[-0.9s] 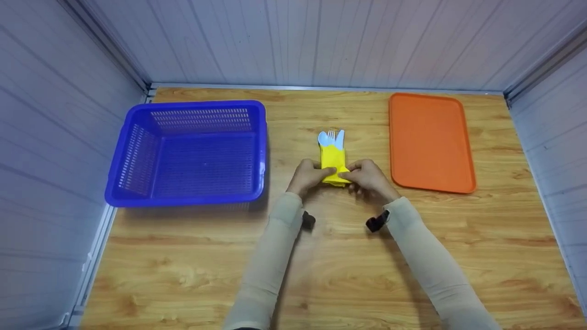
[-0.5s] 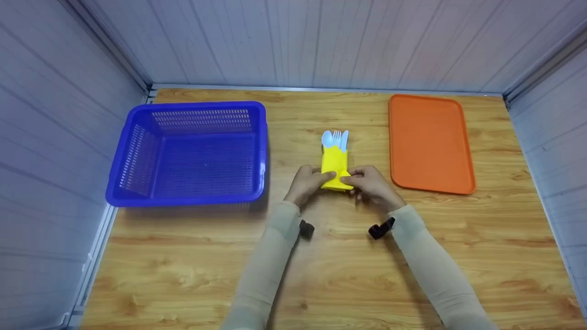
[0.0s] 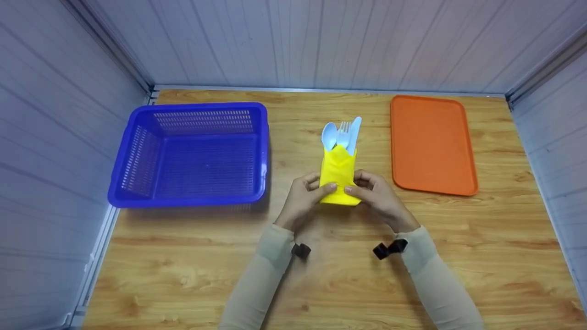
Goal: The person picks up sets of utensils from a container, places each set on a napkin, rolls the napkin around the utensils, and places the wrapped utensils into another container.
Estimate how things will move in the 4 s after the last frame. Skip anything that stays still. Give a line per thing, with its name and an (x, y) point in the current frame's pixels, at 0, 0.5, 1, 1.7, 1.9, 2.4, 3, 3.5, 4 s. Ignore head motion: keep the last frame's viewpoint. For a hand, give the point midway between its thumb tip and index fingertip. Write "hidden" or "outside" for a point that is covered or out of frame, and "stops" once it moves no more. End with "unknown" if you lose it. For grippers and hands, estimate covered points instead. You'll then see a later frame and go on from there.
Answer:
yellow napkin-wrapped cutlery bundle: (338, 167) (338, 169) (331, 166) (328, 162) (329, 160) (340, 167) (342, 166) (340, 166) (260, 131)
left hand: (332, 177) (331, 183) (327, 180) (329, 177) (330, 176) (335, 179) (337, 180) (334, 179) (262, 150)
right hand: (341, 182) (343, 187) (343, 181) (341, 175) (342, 175) (348, 187) (350, 188) (346, 187) (357, 186)

